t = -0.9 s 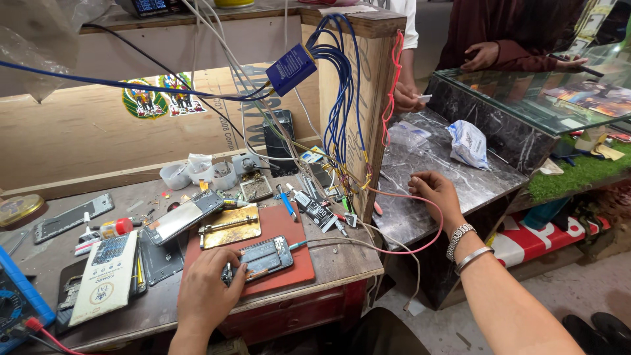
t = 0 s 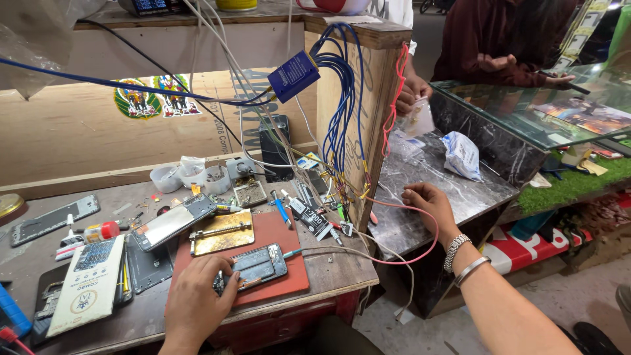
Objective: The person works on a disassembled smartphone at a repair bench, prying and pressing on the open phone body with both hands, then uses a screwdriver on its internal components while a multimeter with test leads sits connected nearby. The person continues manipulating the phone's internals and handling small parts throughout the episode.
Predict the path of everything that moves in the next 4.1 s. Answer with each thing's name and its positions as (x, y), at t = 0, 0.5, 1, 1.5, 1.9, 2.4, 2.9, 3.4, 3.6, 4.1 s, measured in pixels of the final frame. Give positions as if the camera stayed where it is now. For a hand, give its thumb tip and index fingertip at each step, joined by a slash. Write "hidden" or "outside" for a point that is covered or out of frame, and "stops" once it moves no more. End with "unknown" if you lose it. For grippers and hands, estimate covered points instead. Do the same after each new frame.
right hand: (408, 192)/(405, 190) (409, 191)/(406, 189) (411, 186)/(407, 184) (500, 91)/(464, 96) (417, 171)/(414, 171) (416, 185)/(413, 182) stops

